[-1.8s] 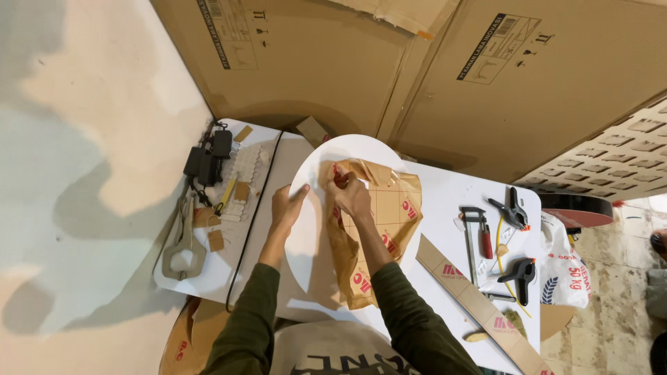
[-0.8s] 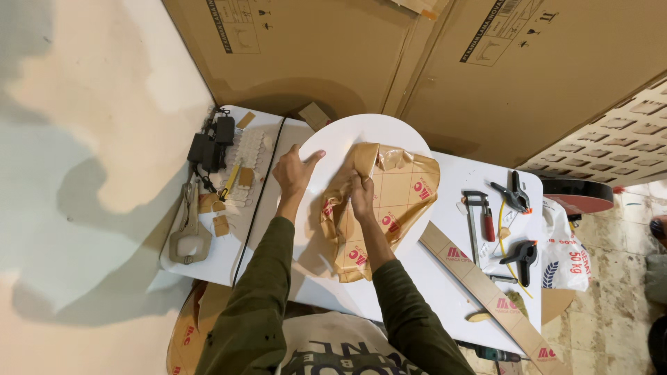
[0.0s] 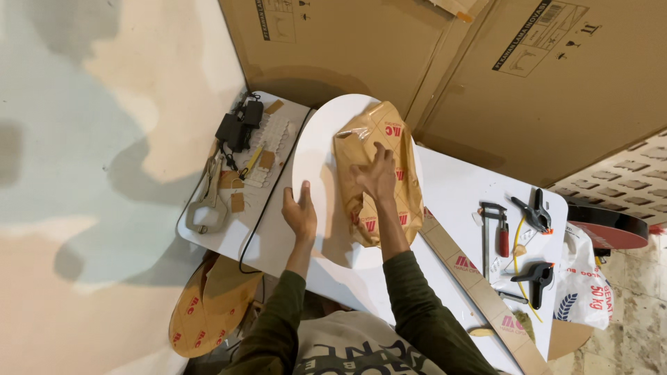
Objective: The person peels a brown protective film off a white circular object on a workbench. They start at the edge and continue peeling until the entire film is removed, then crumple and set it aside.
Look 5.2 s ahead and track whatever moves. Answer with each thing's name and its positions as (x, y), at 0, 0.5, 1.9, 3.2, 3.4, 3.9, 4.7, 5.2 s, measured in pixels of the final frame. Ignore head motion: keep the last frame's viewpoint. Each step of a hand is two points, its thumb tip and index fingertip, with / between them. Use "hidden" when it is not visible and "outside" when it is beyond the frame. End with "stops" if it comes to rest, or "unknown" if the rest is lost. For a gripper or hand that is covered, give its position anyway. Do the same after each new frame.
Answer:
white circular panel: (354, 181) (356, 183) (360, 169) (347, 161) (344, 171) (336, 175) (346, 178) (357, 171)
brown protective film: (380, 175) (378, 176) (390, 161) (376, 145) (371, 153) (367, 157) (375, 166) (385, 155)
left hand: (309, 183)/(302, 191) (309, 202)/(308, 218) (302, 139)/(291, 151) (316, 202)/(316, 221) (313, 209)/(314, 230) (307, 128)/(284, 119) (311, 151)/(296, 145) (319, 182)/(309, 184)
right hand: (351, 165)/(372, 147) (329, 170)/(325, 141) (353, 137)/(353, 140) (315, 101)/(351, 96) (324, 109)/(330, 119) (328, 128)/(328, 137) (367, 151)/(361, 153) (319, 125)/(326, 117)

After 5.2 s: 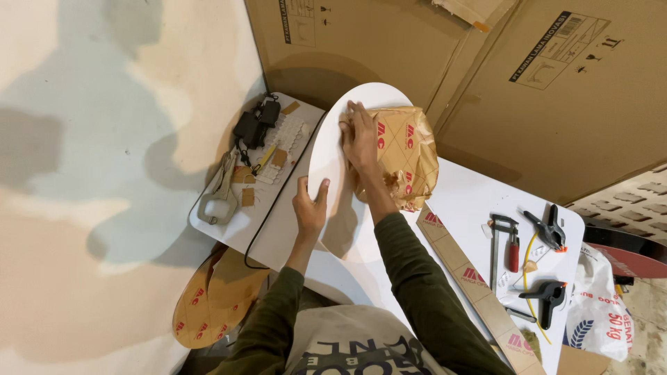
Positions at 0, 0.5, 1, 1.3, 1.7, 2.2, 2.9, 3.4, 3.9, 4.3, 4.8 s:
white circular panel: (367, 170) (360, 177) (366, 175) (371, 180) (377, 197) (372, 196) (371, 191) (380, 200) (380, 176) (367, 188) (379, 182)
brown protective film: (396, 156) (392, 165) (404, 158) (401, 159) (402, 169) (404, 175) (392, 165) (400, 177) (400, 166) (385, 172) (401, 164)
left hand: (329, 178)/(319, 180) (331, 142)/(320, 144) (319, 158)/(313, 164) (328, 195)/(324, 205) (325, 186)/(310, 187) (325, 166)/(315, 172) (331, 202)/(326, 213) (334, 183)/(319, 177) (337, 142)/(320, 150) (331, 159)/(314, 164) (336, 192)/(329, 199)
right hand: (333, 123)/(341, 116) (359, 125)/(360, 125) (400, 139)/(397, 142) (364, 134)/(379, 141) (366, 157)/(366, 160) (391, 174)/(389, 173) (344, 150)/(365, 140) (368, 161)/(364, 157) (383, 159)/(384, 146) (385, 170)/(387, 158) (360, 144)/(370, 147)

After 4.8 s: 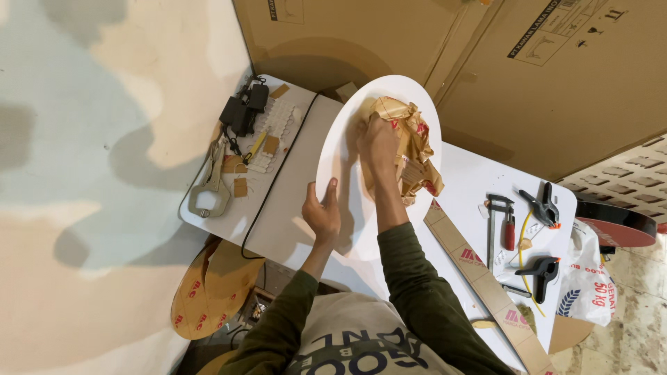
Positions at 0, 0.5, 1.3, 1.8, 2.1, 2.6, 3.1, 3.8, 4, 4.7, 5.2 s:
white circular panel: (378, 168) (373, 173) (375, 158) (367, 169) (366, 168) (359, 161) (364, 152) (359, 194) (362, 193) (369, 177) (364, 174)
brown protective film: (399, 147) (392, 153) (388, 154) (386, 166) (383, 168) (375, 169) (384, 164) (373, 178) (381, 178) (395, 180) (390, 182)
left hand: (334, 179)/(327, 187) (337, 136)/(325, 126) (334, 164)/(325, 167) (321, 185)/(315, 189) (331, 141)/(306, 136) (306, 140)/(289, 140) (313, 166)/(298, 168) (308, 181)/(301, 185) (312, 178)/(304, 181) (317, 179)/(311, 187) (315, 173)/(307, 181)
right hand: (356, 127)/(367, 130) (343, 125)/(349, 133) (376, 141)/(392, 129) (352, 139)/(360, 135) (347, 140)/(357, 141) (377, 142)/(386, 143) (395, 139)/(398, 138) (370, 177)/(368, 174) (356, 184)/(365, 160) (363, 183)/(372, 166) (376, 176)/(390, 175)

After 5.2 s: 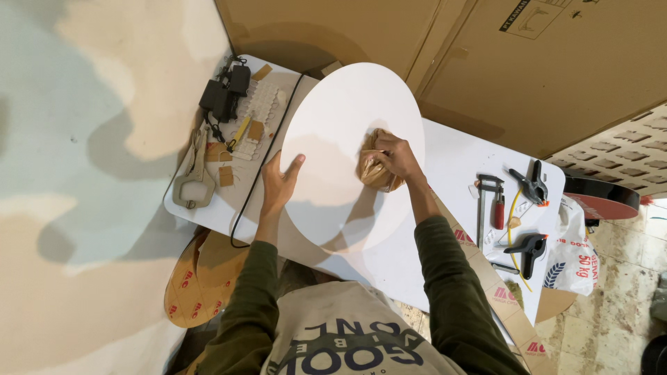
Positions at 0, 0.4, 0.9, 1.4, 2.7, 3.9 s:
white circular panel: (352, 157) (357, 147) (363, 145) (368, 150) (323, 191) (324, 198)
brown protective film: (379, 165) (393, 150) (414, 141) (433, 145) (458, 133) hidden
left hand: (301, 158)/(293, 167) (295, 149)/(289, 150) (297, 155)/(292, 163) (303, 167)/(300, 178) (268, 201)/(266, 207) (264, 225)/(255, 229)
right hand: (365, 159)/(379, 158) (389, 131)/(393, 140) (445, 115)/(428, 130) (468, 128)/(447, 126) (483, 126)/(483, 125) (423, 218)/(425, 204)

